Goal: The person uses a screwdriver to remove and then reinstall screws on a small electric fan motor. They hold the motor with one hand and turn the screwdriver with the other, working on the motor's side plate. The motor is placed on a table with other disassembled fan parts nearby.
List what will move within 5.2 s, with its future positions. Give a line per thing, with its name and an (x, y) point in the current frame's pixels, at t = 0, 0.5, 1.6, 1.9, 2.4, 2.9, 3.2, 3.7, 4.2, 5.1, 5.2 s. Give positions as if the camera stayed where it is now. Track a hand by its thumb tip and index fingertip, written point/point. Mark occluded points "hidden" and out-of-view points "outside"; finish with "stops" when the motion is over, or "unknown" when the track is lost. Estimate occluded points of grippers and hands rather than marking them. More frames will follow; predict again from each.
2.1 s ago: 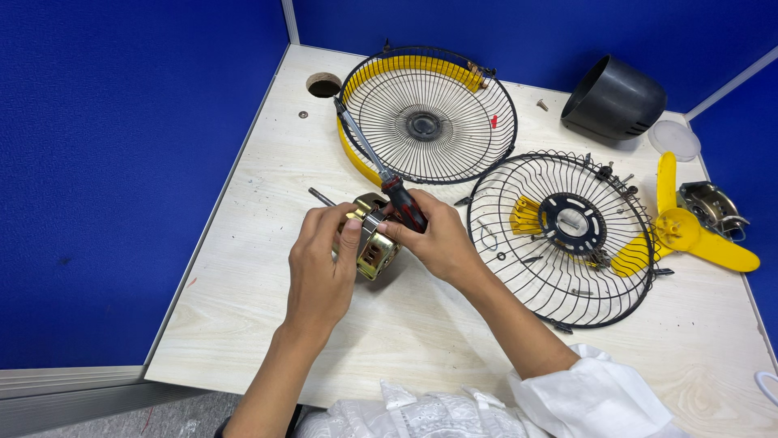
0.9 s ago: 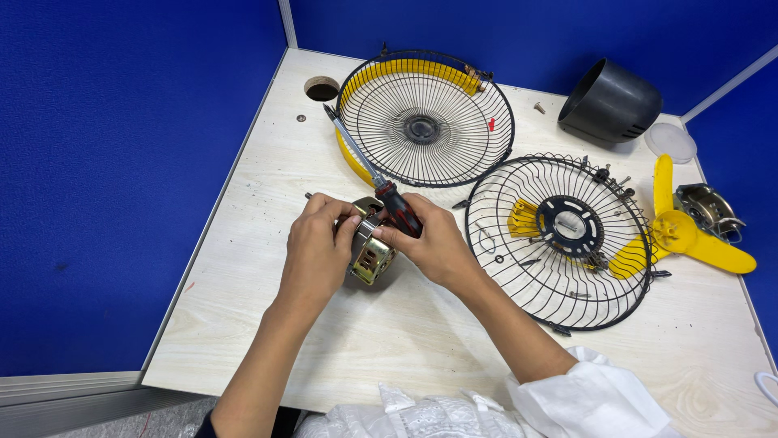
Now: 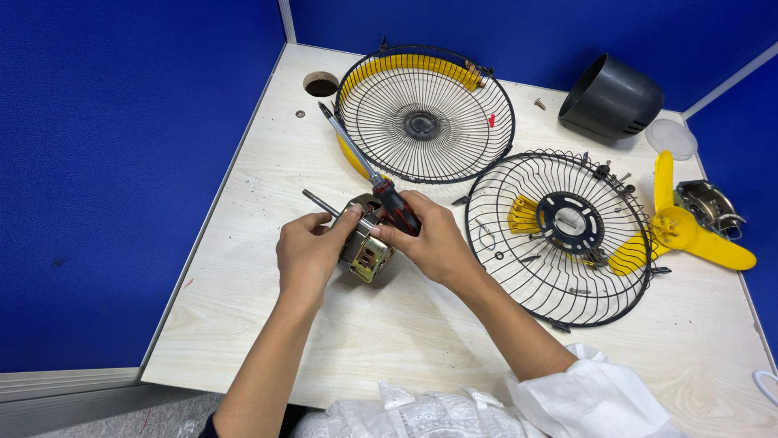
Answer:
left hand: (357, 211)/(330, 223) (357, 218)/(349, 226) (359, 216)/(360, 211) (360, 212)/(359, 213) (365, 206)/(354, 219) (340, 194)/(356, 211) (354, 225)/(355, 213) (363, 232)/(360, 211) (346, 219)/(350, 211) (358, 209)/(356, 208) (357, 207)/(351, 204)

